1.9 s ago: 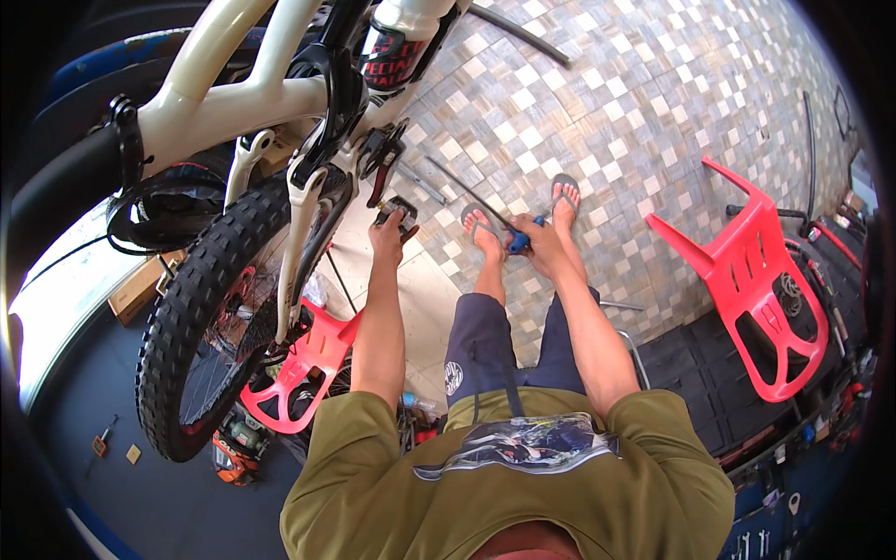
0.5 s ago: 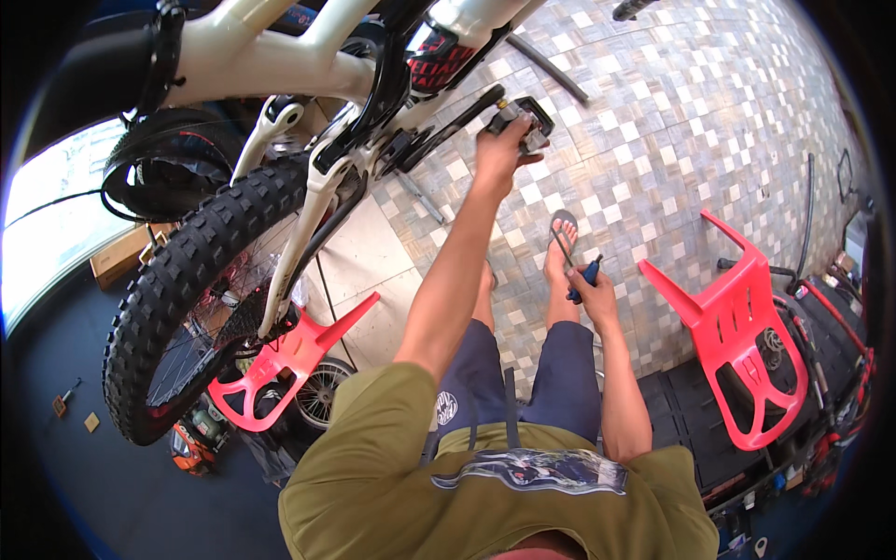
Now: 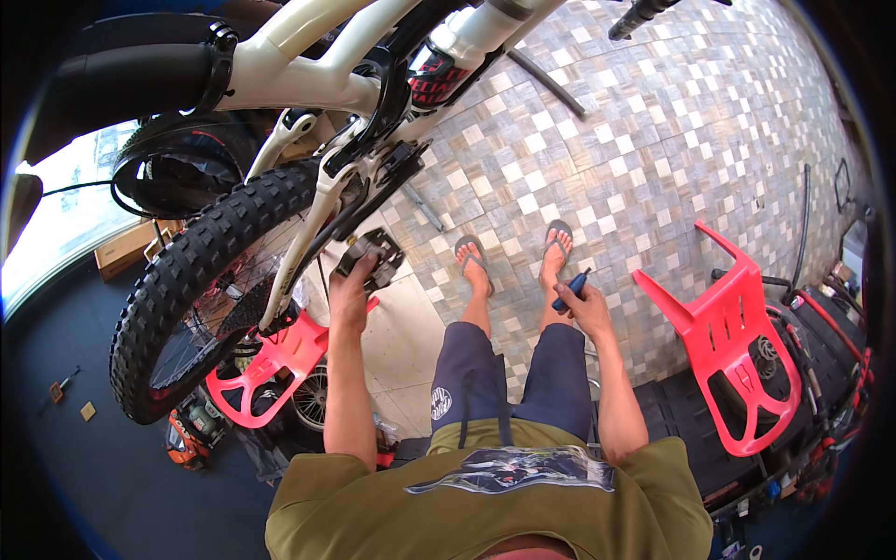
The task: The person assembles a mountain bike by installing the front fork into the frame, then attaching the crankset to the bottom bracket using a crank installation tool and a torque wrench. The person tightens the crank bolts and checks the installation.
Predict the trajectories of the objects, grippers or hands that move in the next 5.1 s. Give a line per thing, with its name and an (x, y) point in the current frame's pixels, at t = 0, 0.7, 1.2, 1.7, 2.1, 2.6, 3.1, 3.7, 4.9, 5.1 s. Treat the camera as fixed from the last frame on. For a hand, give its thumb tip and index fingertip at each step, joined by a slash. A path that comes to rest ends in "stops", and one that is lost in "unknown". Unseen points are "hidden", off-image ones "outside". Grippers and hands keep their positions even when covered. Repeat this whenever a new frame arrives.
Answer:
blue-handled T hex wrench: (568, 291) (567, 301) (584, 274) (530, 293) (506, 300) (512, 289) (516, 296) (511, 293) (524, 301) (527, 302)
black crank arm with pedal: (371, 258) (375, 251) (384, 229) (399, 240) hidden hidden hidden hidden (389, 247) (387, 245)
left hand: (377, 248)/(382, 239) (382, 249)/(382, 245) (392, 221)/(393, 221) (404, 242)/(408, 236) (410, 263)/(404, 253) (406, 279)/(400, 271) (401, 280)/(396, 272) (396, 266)/(392, 257) (393, 248)/(396, 244) (392, 247)/(397, 242)
right hand: (559, 286)/(559, 293) (551, 306)/(566, 305) (564, 260)/(589, 276) (511, 306)/(546, 303) (482, 308)/(522, 304) (489, 301)/(530, 304) (493, 308)/(534, 307) (489, 306)/(532, 305) (504, 315)/(545, 312) (506, 317)/(549, 314)

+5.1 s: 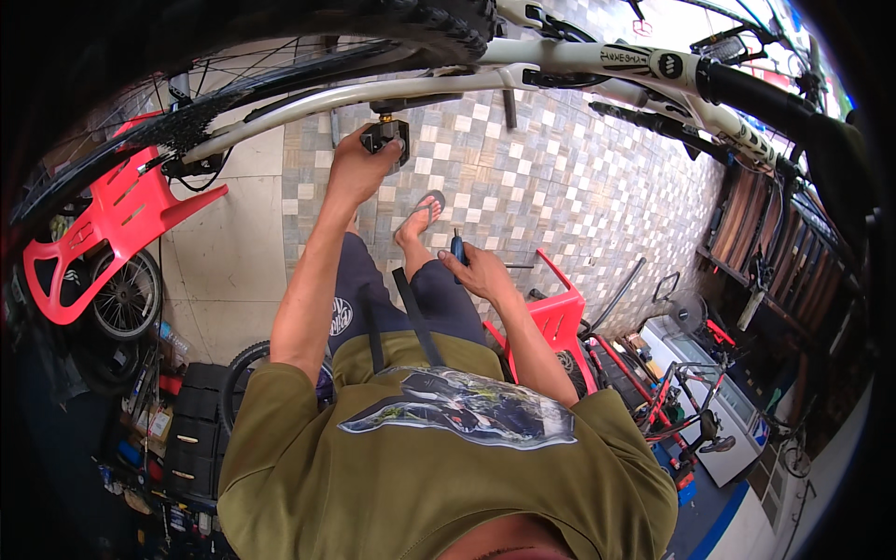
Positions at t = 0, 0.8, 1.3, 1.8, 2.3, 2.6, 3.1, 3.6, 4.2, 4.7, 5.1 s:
blue-handled T hex wrench: (459, 249) (464, 266) (465, 269) (468, 260) (477, 271) (490, 272) (469, 265) (477, 274) (481, 270) (470, 256) (468, 246)
black crank arm with pedal: (386, 137) (355, 130) (527, 132) (367, 137) (533, 128) (415, 112) (492, 148) (385, 119) (515, 121) (359, 128) (361, 121)
left hand: (398, 142)/(392, 140) (365, 136)/(359, 136) (539, 144)/(524, 136) (381, 143)/(378, 142) (545, 137)/(527, 131) (432, 118)/(418, 117) (497, 154)/(491, 151) (392, 129)/(384, 124) (524, 132)/(509, 131) (367, 134)/(356, 135) (368, 129)/(356, 131)
right hand: (442, 254)/(466, 267) (447, 271)/(471, 283) (448, 271)/(467, 285) (453, 264)/(472, 277) (464, 272)/(480, 282) (475, 276)/(492, 285) (456, 269)/(473, 279) (465, 274)/(481, 285) (467, 270)/(482, 282) (458, 259)/(474, 270) (454, 250)/(471, 257)

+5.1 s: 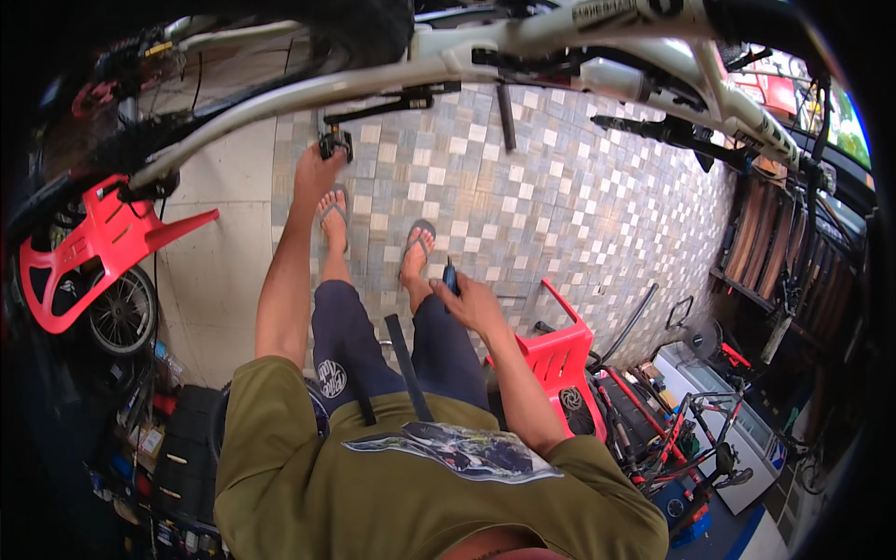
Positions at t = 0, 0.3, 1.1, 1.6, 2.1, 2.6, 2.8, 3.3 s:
blue-handled T hex wrench: (451, 280) (462, 266) (423, 141) (420, 135) (417, 119) (411, 115) (414, 113) (416, 108)
black crank arm with pedal: (336, 143) (334, 137) (338, 145) (333, 150) (333, 135) (319, 133) stops
left hand: (342, 151)/(332, 153) (342, 144)/(329, 144) (364, 133)/(347, 102) (376, 122)/(357, 111) (375, 111)/(363, 91) stops
right hand: (433, 285)/(455, 292) (444, 274)/(470, 276) (415, 158)/(437, 151) (415, 151)/(436, 146) (409, 139)/(432, 135) (404, 135)/(421, 124) (406, 136)/(426, 128) (403, 128)/(428, 123)

